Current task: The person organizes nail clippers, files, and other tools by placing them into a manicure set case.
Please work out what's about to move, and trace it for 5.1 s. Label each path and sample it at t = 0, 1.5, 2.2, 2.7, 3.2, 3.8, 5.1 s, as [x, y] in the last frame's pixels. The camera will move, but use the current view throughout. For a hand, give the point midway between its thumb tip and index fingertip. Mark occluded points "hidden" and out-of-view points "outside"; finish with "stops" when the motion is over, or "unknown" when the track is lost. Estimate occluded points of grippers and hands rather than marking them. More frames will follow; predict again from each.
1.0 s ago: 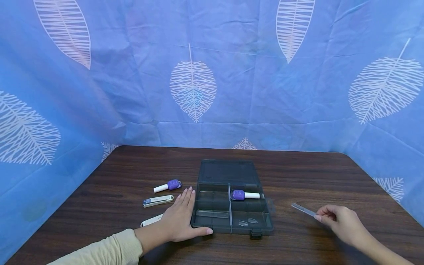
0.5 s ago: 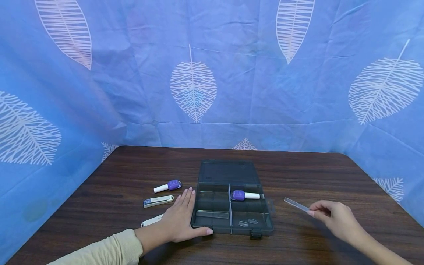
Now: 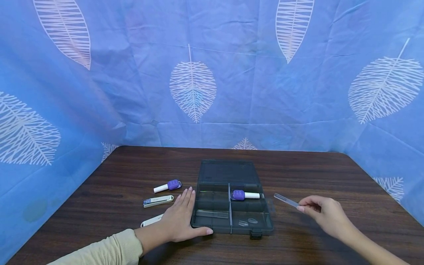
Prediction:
clear glass nail file: [288, 202] [232, 210] [217, 220] stops
right hand: [304, 208] [245, 213] [224, 220] [223, 224] [221, 218] [239, 195] [265, 211]

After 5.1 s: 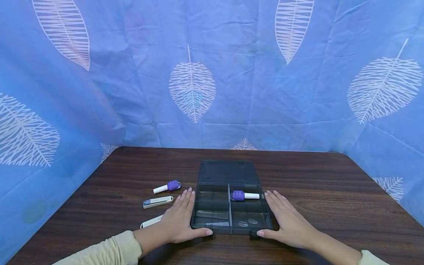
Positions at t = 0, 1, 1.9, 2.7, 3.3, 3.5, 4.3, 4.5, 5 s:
white nail clipper: [158, 201] [158, 201] [158, 201] [158, 201] [158, 201] [158, 201] [166, 195] [169, 193] [180, 192]

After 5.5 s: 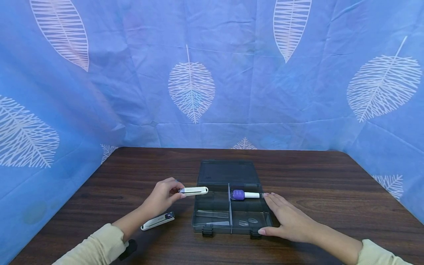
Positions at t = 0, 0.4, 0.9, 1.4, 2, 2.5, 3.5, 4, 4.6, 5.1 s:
white nail clipper: [193, 191] [202, 189] [212, 191] [213, 193] stops
left hand: [190, 194] [201, 191] [212, 192] [212, 194] [210, 197] [214, 190] [190, 196] [179, 203] [166, 218] [161, 226]

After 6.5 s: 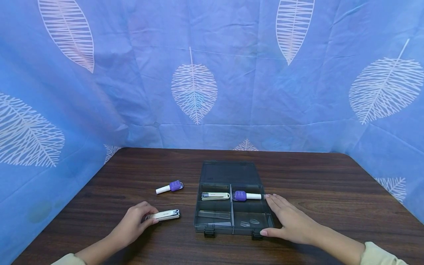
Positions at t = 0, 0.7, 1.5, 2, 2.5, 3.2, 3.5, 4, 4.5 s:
white nail clipper: [163, 216] [175, 207] [197, 197] [209, 195] [214, 197] stops
left hand: [163, 219] [176, 209] [197, 200] [209, 197] [217, 199] [215, 200] [216, 199] [217, 187] [196, 180]

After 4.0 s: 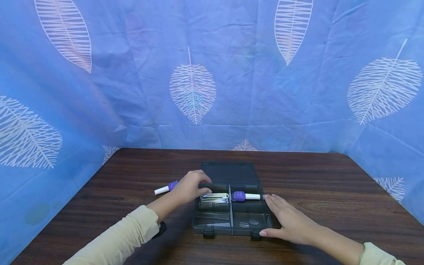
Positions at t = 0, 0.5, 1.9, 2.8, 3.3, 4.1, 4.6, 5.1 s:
purple nail polish bottle with white cap: [168, 188] [168, 188] [168, 188] [170, 186] [170, 186] [185, 182] [202, 185] [223, 189]
left hand: [216, 188] [195, 181] [164, 193] [164, 188] [164, 185] [178, 182] [194, 185] [216, 187]

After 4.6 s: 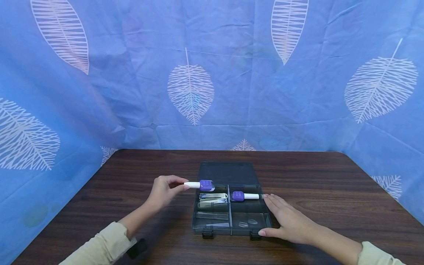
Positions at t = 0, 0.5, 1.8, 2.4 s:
purple nail polish bottle with white cap: [200, 185] [222, 188] [245, 200] [248, 202]
left hand: [193, 185] [215, 187] [242, 195] [242, 202]

